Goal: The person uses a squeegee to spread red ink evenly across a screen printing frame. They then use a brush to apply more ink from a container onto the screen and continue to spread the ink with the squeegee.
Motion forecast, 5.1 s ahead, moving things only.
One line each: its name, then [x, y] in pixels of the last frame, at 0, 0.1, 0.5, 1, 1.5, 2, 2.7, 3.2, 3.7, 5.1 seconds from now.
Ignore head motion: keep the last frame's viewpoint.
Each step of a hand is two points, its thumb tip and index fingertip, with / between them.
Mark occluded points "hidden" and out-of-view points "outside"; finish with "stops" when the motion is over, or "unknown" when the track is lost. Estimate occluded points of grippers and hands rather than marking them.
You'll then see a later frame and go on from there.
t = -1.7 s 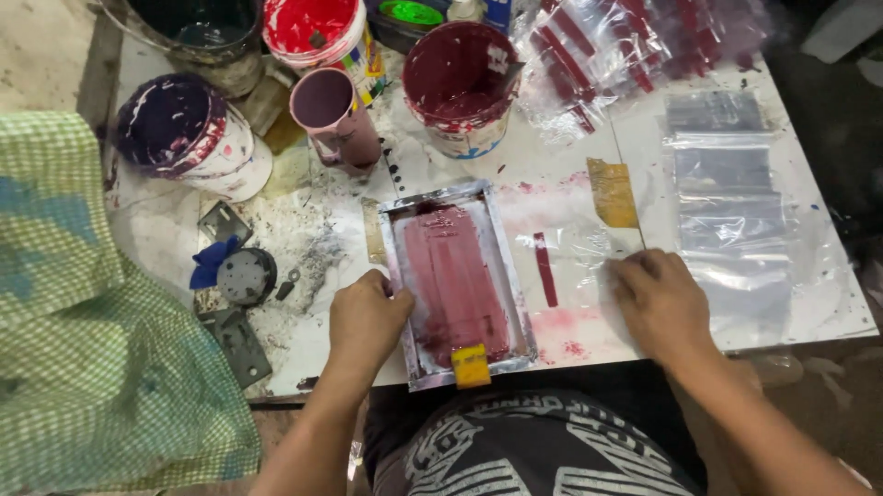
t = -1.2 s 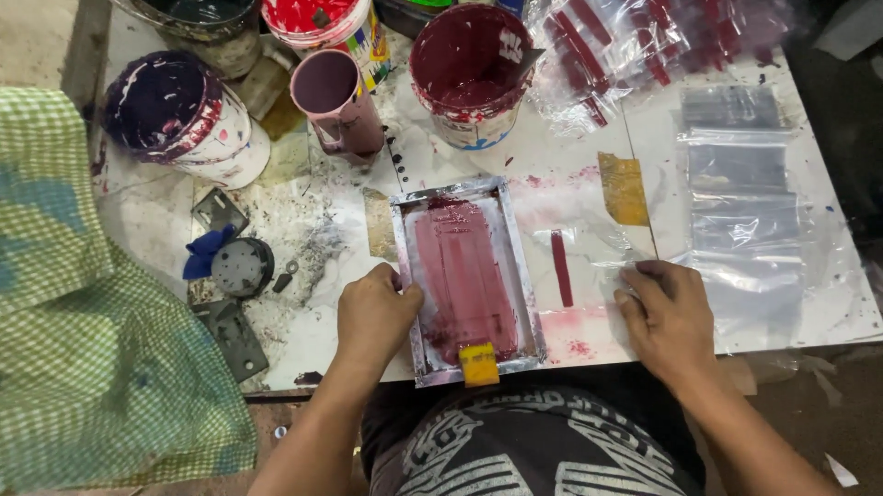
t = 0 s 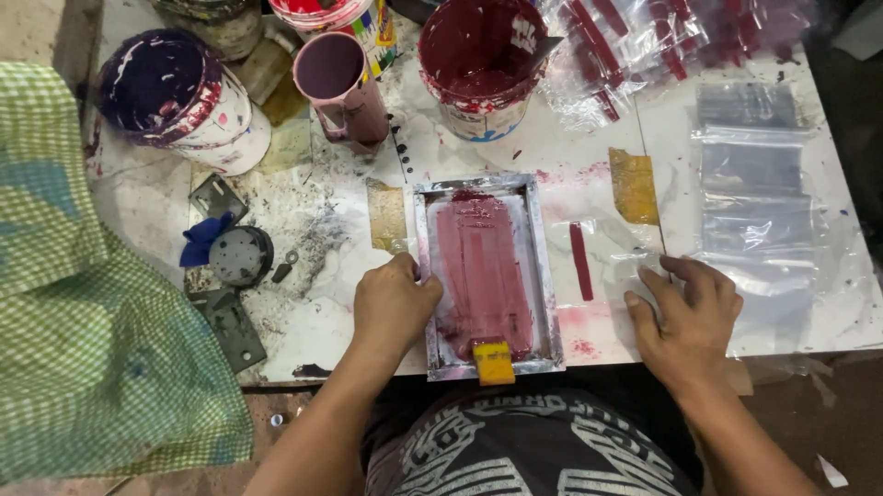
metal screen printing frame: [484, 276] [490, 275] [506, 271] [514, 271] stops
left hand: [426, 284]/[414, 293] [429, 283]/[418, 292] [442, 281]/[433, 292] [449, 279]/[439, 290] stops
right hand: [638, 293]/[643, 274] [639, 295]/[644, 279] [598, 366]/[596, 340] stops

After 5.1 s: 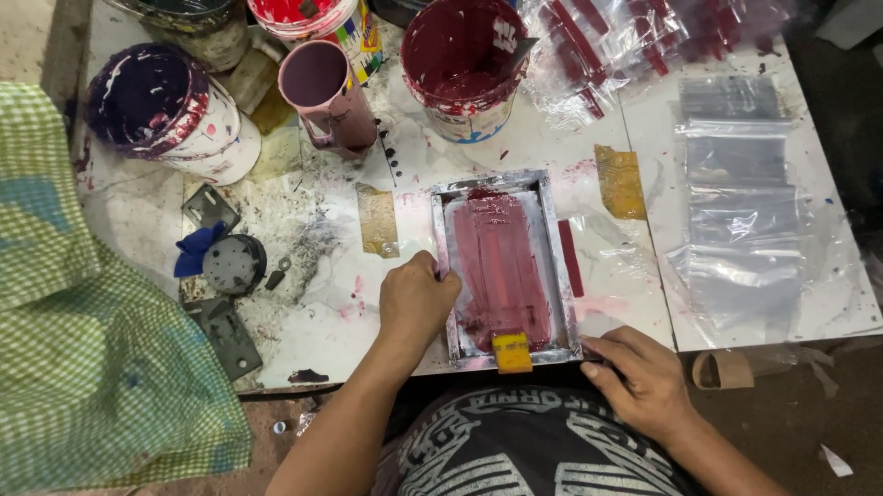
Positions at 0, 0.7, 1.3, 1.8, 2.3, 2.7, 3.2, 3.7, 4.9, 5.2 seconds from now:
metal screen printing frame: [505, 269] [501, 269] [498, 270] [497, 270] [491, 275] stops
small yellow squeegee: [512, 353] [512, 353] [512, 353] [508, 326] [482, 212] [495, 273] [495, 199] [516, 333] [493, 208] [487, 212]
left hand: [445, 277]/[437, 288] [472, 333]/[451, 283] [478, 357]/[453, 283] [480, 363]/[453, 284] [475, 372]/[446, 289] stops
right hand: [587, 364]/[586, 339] [581, 366]/[577, 335] [534, 373]/[538, 333] [515, 328]/[507, 319] [481, 216]/[482, 209] [502, 276]/[501, 272] [498, 206]/[499, 200] [534, 341]/[524, 332] [497, 217]/[495, 210] [490, 210]/[490, 203]

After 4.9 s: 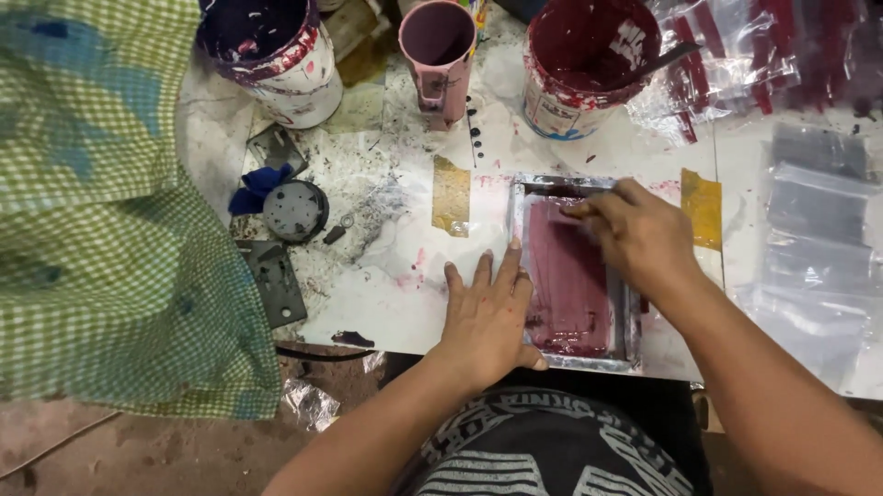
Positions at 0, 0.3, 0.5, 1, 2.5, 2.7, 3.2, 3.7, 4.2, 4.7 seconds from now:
small yellow squeegee: [578, 211] [566, 214] [568, 220] [564, 205] [580, 207] [568, 208] [579, 345] [574, 212] [571, 220] [565, 230]
right hand: [587, 221]/[585, 213] [577, 212]/[577, 205] [570, 218]/[571, 211] [572, 207]/[573, 202] [588, 207]/[585, 201] [577, 214]/[577, 208] [588, 349]/[588, 344] [581, 219]/[582, 211] [580, 218]/[578, 213] [578, 242]/[575, 236]

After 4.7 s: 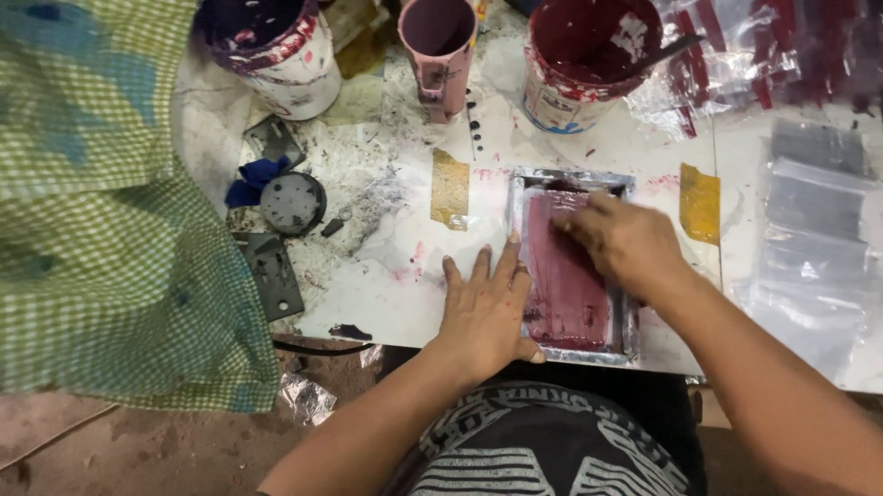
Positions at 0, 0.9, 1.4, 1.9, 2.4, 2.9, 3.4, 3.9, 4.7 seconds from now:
metal screen printing frame: [571, 266] [571, 266] [577, 265] [577, 264] [576, 266] [579, 267] [489, 257] [485, 264] [504, 267]
small yellow squeegee: [564, 223] [593, 348] [534, 350] stops
left hand: [540, 361]/[522, 276] [541, 347]/[522, 269] [527, 262]/[502, 242] [526, 258]/[501, 252] [514, 260]/[501, 271] [511, 257]/[499, 263] [432, 255]/[419, 262] [429, 265]/[414, 267] [446, 265]/[433, 269]
right hand: [578, 235]/[575, 229] [582, 383]/[586, 337] [707, 315]/[710, 292] [698, 310]/[702, 293] [698, 308]/[701, 293] [700, 308]/[702, 293] [718, 316]/[727, 294] [675, 316]/[687, 295] [693, 318]/[704, 295]

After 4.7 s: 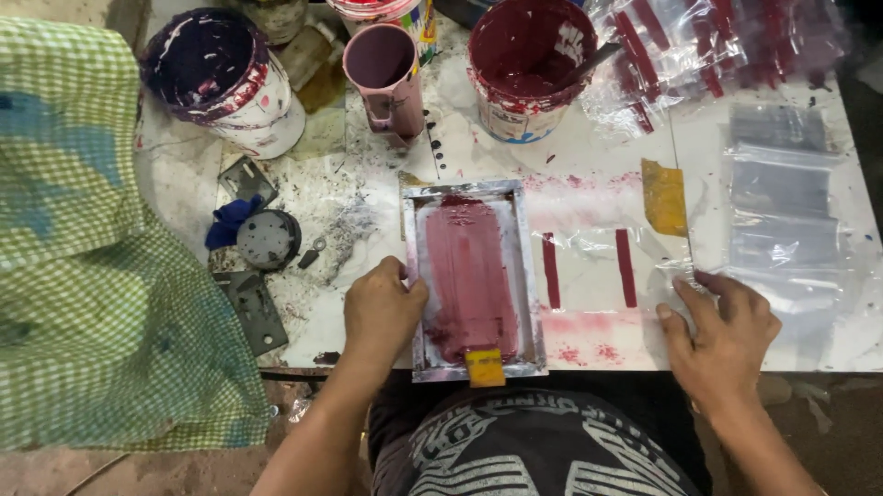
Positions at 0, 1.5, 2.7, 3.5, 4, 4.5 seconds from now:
right hand: [667, 311]/[675, 287] [559, 387]/[561, 350] stops

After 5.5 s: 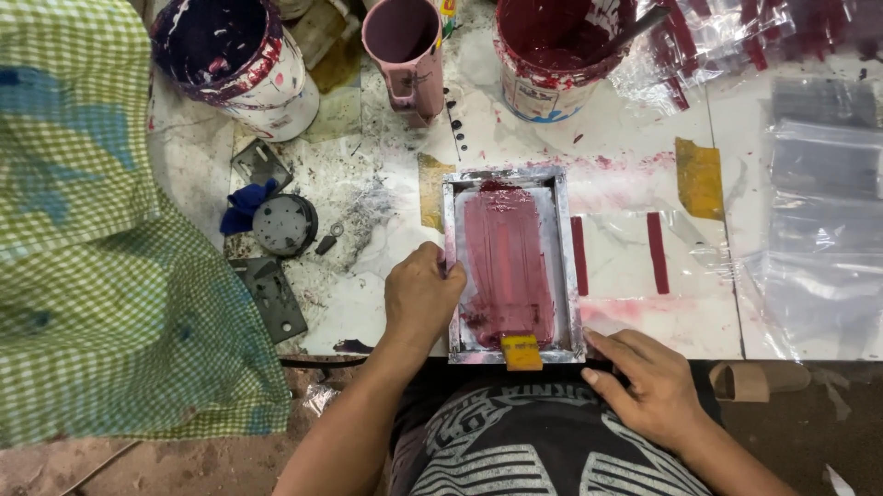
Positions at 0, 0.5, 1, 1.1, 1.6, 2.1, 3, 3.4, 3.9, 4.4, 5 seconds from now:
small yellow squeegee: [520, 351] [520, 351] [520, 351] [520, 351] [516, 330] [498, 187] [510, 239] [493, 190] [503, 187] [497, 244] [505, 198]
left hand: [454, 266]/[440, 280] [457, 263]/[444, 277] [488, 329]/[453, 264] [492, 341]/[457, 271] [490, 364]/[459, 277] [480, 370]/[452, 277] stops
right hand: [587, 369]/[589, 333] [587, 370]/[583, 334] [572, 368]/[571, 335] [548, 375]/[550, 332] [518, 336]/[521, 329] [506, 195]/[508, 186] [518, 246]/[522, 229] [499, 202]/[502, 196] [511, 193]/[514, 187] [507, 245]/[511, 245] [508, 208]/[512, 197]

